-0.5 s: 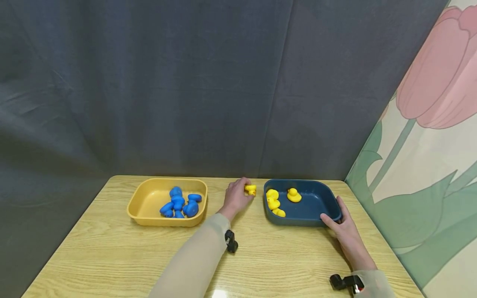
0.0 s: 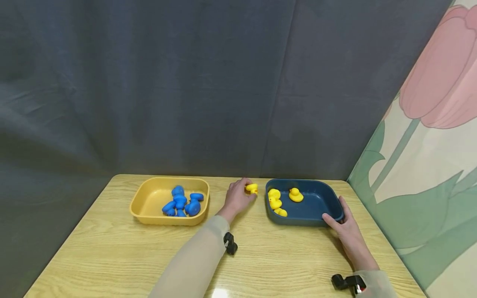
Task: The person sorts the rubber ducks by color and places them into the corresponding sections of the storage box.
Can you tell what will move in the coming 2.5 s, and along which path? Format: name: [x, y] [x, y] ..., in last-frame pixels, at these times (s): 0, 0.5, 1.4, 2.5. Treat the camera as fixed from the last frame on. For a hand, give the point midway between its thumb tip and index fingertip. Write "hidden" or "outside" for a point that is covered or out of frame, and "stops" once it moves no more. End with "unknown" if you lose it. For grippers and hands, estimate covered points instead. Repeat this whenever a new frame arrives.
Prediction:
yellow rubber duck: [252, 189] [253, 187] [279, 197] [292, 207]
left hand: [259, 190] [261, 188] [287, 198] [274, 194]

